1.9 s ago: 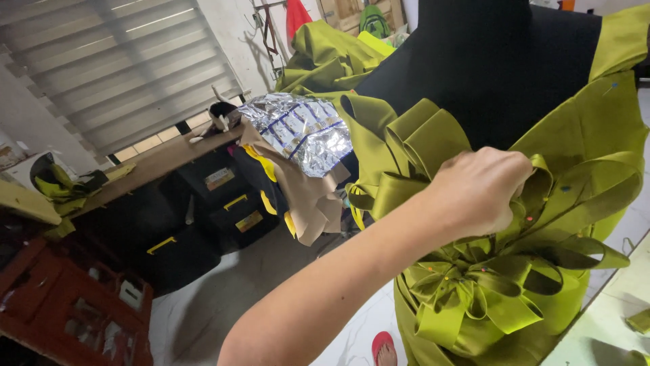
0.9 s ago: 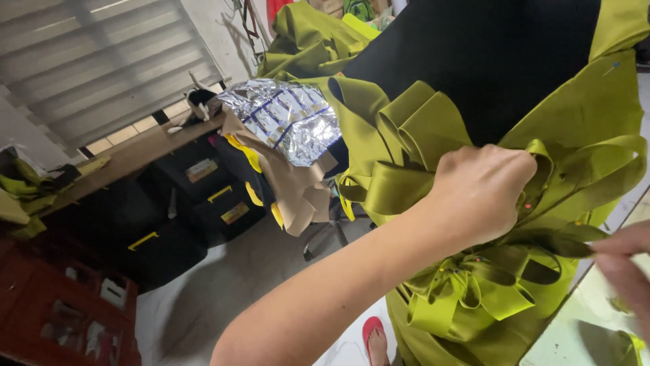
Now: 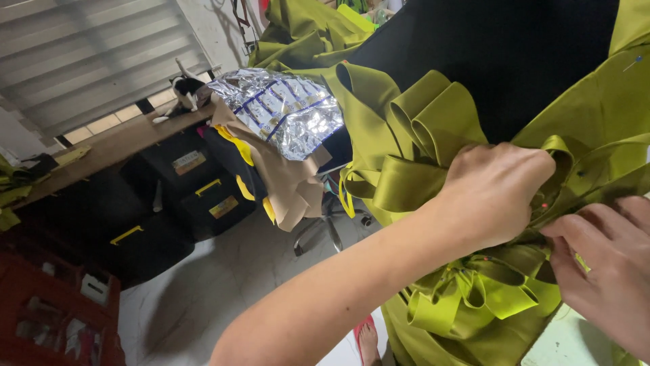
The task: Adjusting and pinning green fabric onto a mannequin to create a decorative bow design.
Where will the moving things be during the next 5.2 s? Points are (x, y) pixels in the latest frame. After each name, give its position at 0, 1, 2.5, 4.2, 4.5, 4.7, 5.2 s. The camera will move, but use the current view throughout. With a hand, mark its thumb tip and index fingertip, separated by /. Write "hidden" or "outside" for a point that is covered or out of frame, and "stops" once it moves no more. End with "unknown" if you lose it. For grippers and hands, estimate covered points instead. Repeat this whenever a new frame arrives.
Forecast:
green satin ribbon loops: (564, 183) (566, 183) (566, 181) (551, 196) (575, 182) (565, 178) (555, 186)
left hand: (511, 193)/(526, 188) (512, 198)/(527, 187) (491, 194)/(512, 195) (510, 211)/(531, 190) (504, 208)/(521, 205) (505, 198)/(530, 202) (501, 202)/(527, 203)

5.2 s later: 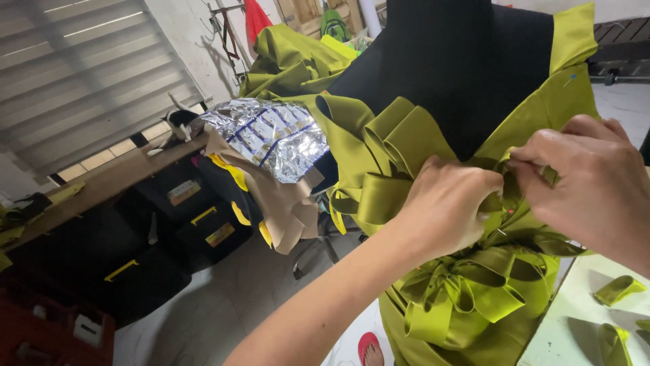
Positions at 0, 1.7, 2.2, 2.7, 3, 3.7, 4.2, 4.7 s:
left hand: (467, 209)/(489, 208) (459, 207)/(476, 214) (473, 214)/(487, 190) (480, 212)/(491, 172) (478, 209)/(483, 193) (488, 208)/(478, 197) (500, 210)/(475, 195) (490, 206)/(479, 193)

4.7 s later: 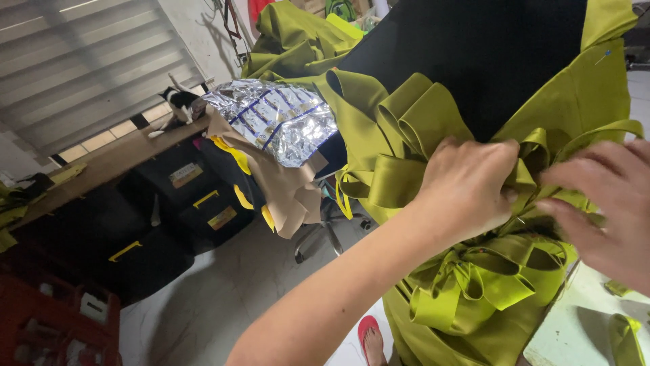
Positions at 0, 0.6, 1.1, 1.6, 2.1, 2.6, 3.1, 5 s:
green satin ribbon loops: (538, 171) (545, 173) (542, 176) (545, 177) (550, 176) (551, 176) (552, 178) (553, 183)
left hand: (510, 194)/(499, 180) (496, 191)/(501, 175) (501, 196)/(510, 137) (495, 193)/(502, 160) (498, 197)/(514, 156) (498, 196)/(514, 165) (507, 198)/(514, 171) (485, 197)/(524, 159)
right hand: (540, 201)/(546, 183) (540, 240)/(532, 225) (530, 246)/(522, 235) (530, 251)/(515, 243) (523, 249)/(519, 246) (517, 245)/(515, 242) (523, 254)/(515, 243) outside

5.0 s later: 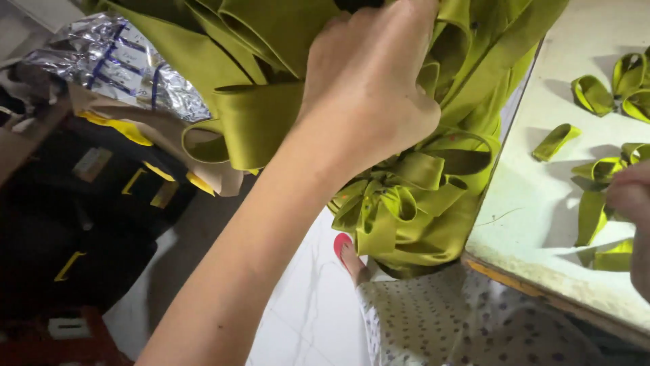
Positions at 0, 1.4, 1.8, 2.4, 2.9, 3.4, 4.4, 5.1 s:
thin silver sewing needle: (506, 213) (509, 204) (500, 187) (483, 155) (464, 120) (460, 122) (436, 124) (425, 127)
left hand: (388, 101)/(425, 29) (395, 97)/(405, 67) (409, 101)/(418, 70) (391, 99)/(409, 81) (395, 99)/(406, 78) (399, 103)/(405, 74) (406, 103)/(404, 74) (403, 95)/(407, 70)
right hand: (611, 193)/(610, 190) (529, 210)/(518, 205) (490, 206)/(479, 208) unknown

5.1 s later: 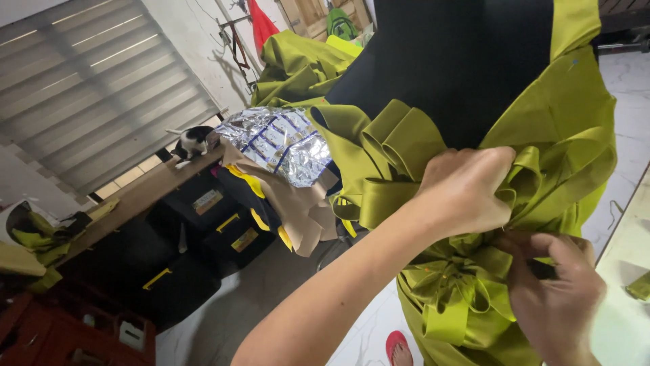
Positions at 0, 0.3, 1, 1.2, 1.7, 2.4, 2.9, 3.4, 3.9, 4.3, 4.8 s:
left hand: (485, 204)/(489, 188) (487, 203)/(490, 188) (486, 201)/(487, 186) (488, 200)/(489, 185) (490, 203)/(491, 187) (491, 206)/(493, 183) (493, 195)/(495, 182) (482, 196)/(494, 175) stops
right hand: (511, 246)/(511, 238) (526, 260)/(519, 252) (502, 255)/(497, 250) (512, 259)/(500, 251) (513, 257)/(502, 244) (506, 244)/(502, 251) (508, 249)/(515, 245) (509, 253)/(506, 254) (506, 256)/(508, 252) (503, 254)/(506, 249) (501, 256)/(508, 255)

